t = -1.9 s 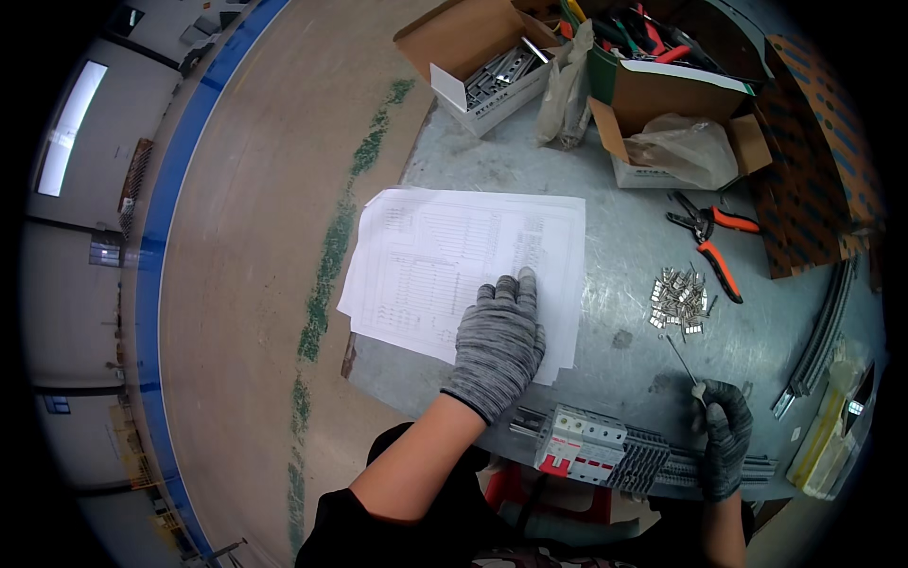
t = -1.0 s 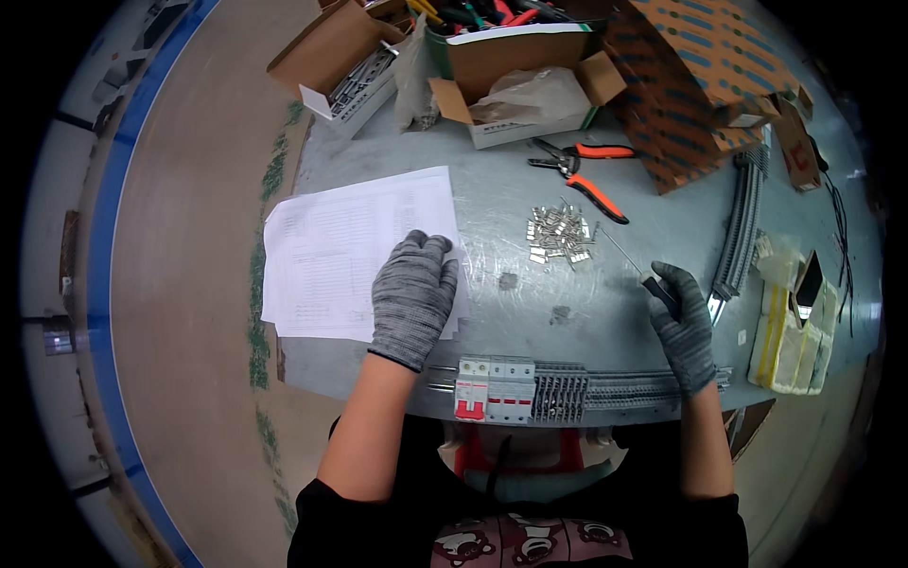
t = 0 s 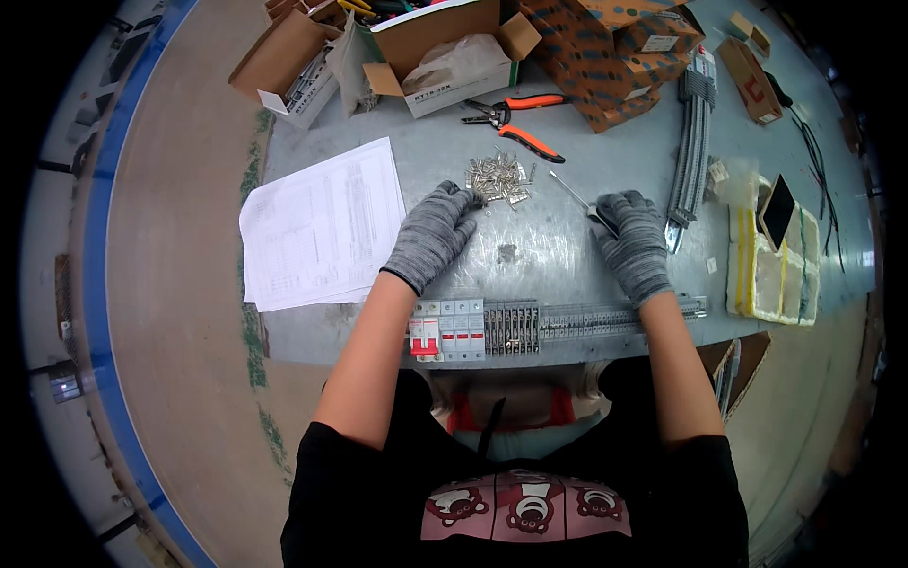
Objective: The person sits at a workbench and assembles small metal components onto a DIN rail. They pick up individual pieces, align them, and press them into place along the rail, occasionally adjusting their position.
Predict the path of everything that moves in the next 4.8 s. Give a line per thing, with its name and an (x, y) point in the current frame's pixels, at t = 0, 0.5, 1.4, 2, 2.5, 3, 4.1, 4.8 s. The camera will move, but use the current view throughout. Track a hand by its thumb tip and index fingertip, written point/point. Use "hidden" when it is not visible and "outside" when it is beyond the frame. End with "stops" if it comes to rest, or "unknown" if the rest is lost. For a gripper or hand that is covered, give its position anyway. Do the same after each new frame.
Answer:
left hand: (468, 218)/(473, 201) (473, 211)/(472, 201) (491, 202)/(491, 190) (486, 196)/(479, 183) (475, 202)/(473, 191) (487, 205)/(484, 188) (472, 189)/(486, 167) (482, 179)/(486, 161)
right hand: (605, 222)/(604, 204) (519, 210)/(531, 204) (561, 332)/(566, 316) (558, 335)/(560, 316) (555, 326)/(563, 309) (552, 188)/(549, 180) (568, 330)/(574, 315) (557, 335)/(563, 317)

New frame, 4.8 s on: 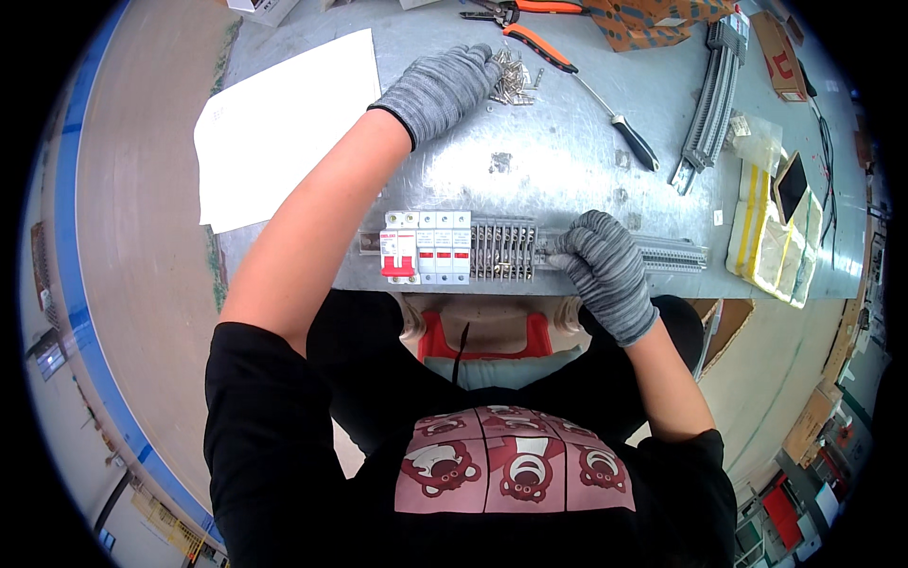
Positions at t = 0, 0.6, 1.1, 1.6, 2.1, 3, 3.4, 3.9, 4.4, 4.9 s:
left hand: (478, 78)/(485, 61) (469, 70)/(462, 70) (529, 237)/(526, 222) (523, 253)/(523, 228) (508, 245)/(513, 218) (518, 227)/(524, 201) (431, 120)/(434, 104) (456, 62)/(456, 55) (495, 52)/(492, 33) (506, 60)/(502, 45)
right hand: (554, 262)/(562, 242) (550, 258)/(563, 242) (594, 226)/(594, 214) (630, 229)/(631, 214) (657, 230)/(660, 215) (658, 224)/(661, 208) (586, 115)/(578, 106) (519, 58)/(516, 52) (493, 43)/(498, 46) (531, 57)/(521, 49)

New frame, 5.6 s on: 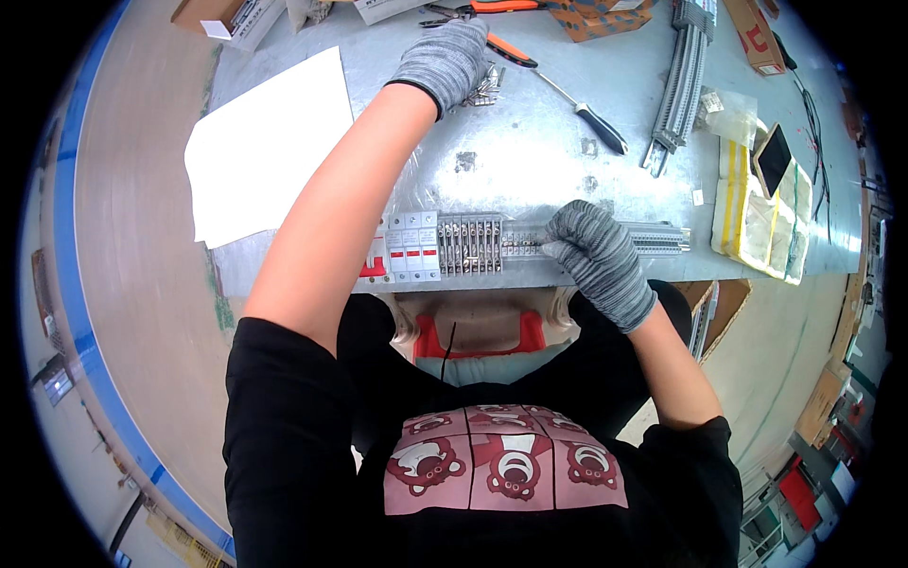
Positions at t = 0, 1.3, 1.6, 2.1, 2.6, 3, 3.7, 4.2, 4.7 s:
left hand: (477, 53)/(471, 38) (410, 132)/(420, 122) (405, 132)/(413, 119) (411, 139)/(419, 126) (426, 150)/(430, 139) (431, 147)/(434, 136) stops
right hand: (549, 249)/(550, 233) (532, 253)/(540, 236) (530, 252)/(546, 236) (533, 249)/(547, 226) (537, 249)/(536, 221) (533, 248)/(537, 221) (541, 246)/(542, 233) (537, 242)/(540, 229) (534, 239)/(542, 227)

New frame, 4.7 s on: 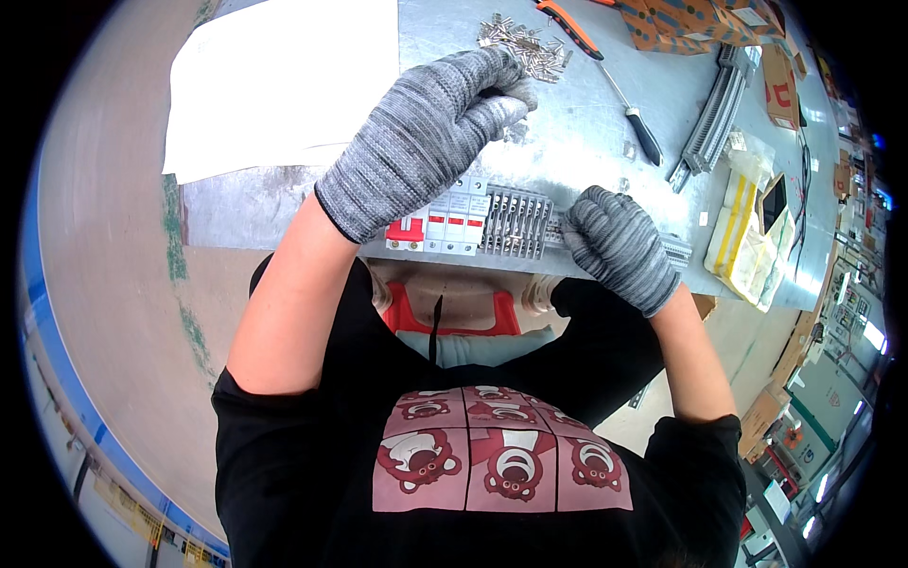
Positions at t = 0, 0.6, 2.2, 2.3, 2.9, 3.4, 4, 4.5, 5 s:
left hand: (515, 111)/(514, 92) (523, 116)/(517, 86) (542, 240)/(543, 219) (540, 239)/(541, 216) (531, 211)/(541, 193) (513, 242)/(540, 226) (507, 238)/(536, 219) (502, 236)/(532, 221) (499, 245)/(537, 222)
right hand: (570, 228)/(579, 217) (570, 236)/(576, 220) (565, 235)/(576, 223) (563, 234)/(573, 218) (562, 234)/(570, 214) (564, 231)/(574, 217) (567, 245)/(561, 221) (567, 244)/(567, 225) (563, 239)/(562, 218)

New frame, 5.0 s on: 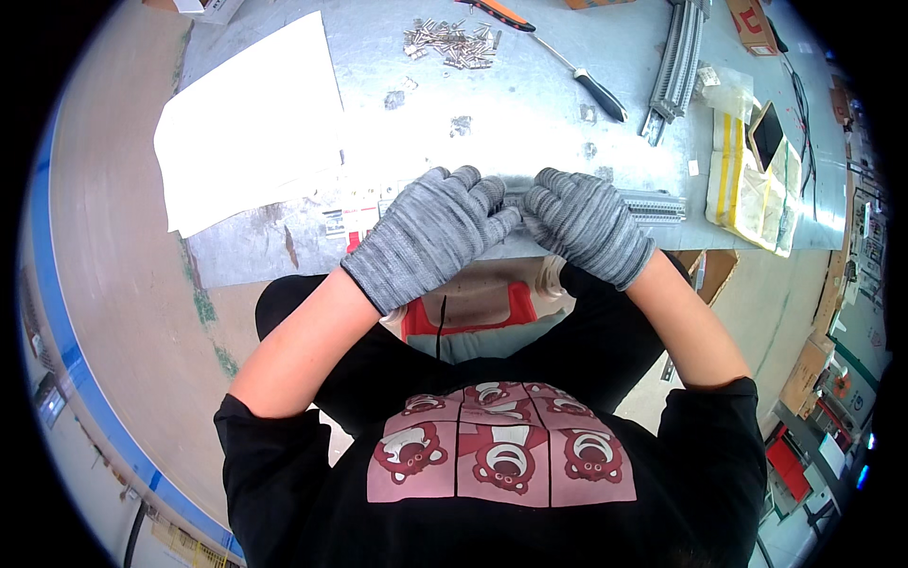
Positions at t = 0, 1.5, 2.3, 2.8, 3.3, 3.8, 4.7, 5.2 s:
left hand: (470, 237)/(504, 208) (465, 186)/(463, 174) (437, 168)/(438, 155) (410, 150)/(412, 141) (482, 194)/(477, 168) (522, 212)/(517, 186) (509, 211)/(516, 182) (475, 241)/(510, 215)
right hand: (534, 219)/(530, 198) (554, 209)/(542, 193) (459, 63)/(460, 55) (443, 47)/(450, 41) (436, 49)/(437, 43) (514, 42)/(506, 22) (586, 218)/(586, 208) (542, 219)/(550, 201)

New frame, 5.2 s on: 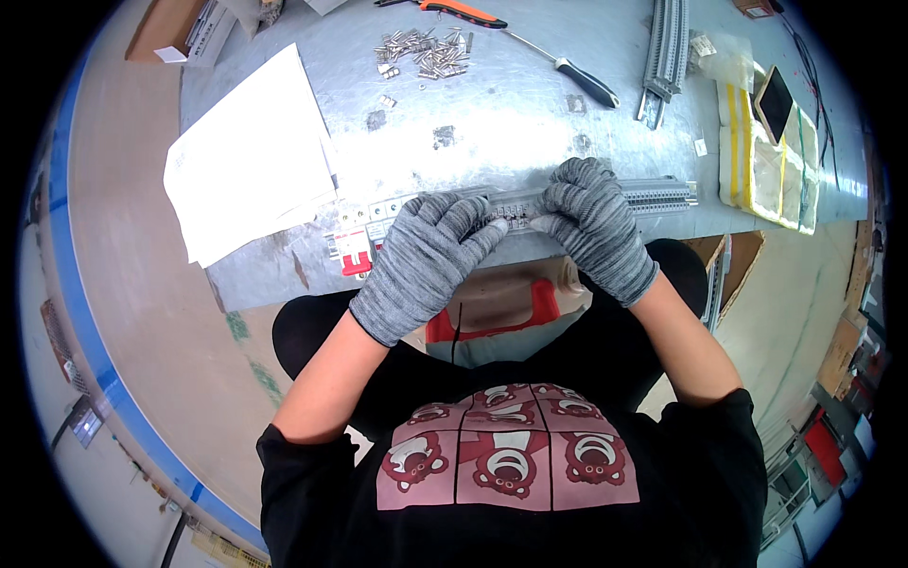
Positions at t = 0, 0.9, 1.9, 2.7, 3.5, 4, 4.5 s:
screwdriver with black and white handle: (560, 64) (560, 64) (581, 64) (589, 239) (566, 240) (554, 236) (558, 236)
right hand: (537, 221)/(543, 203) (530, 216)/(539, 183) (597, 87)/(596, 63) (621, 244)/(618, 224) (601, 244)/(597, 223) (584, 237)/(571, 218) (586, 234)/(574, 213)

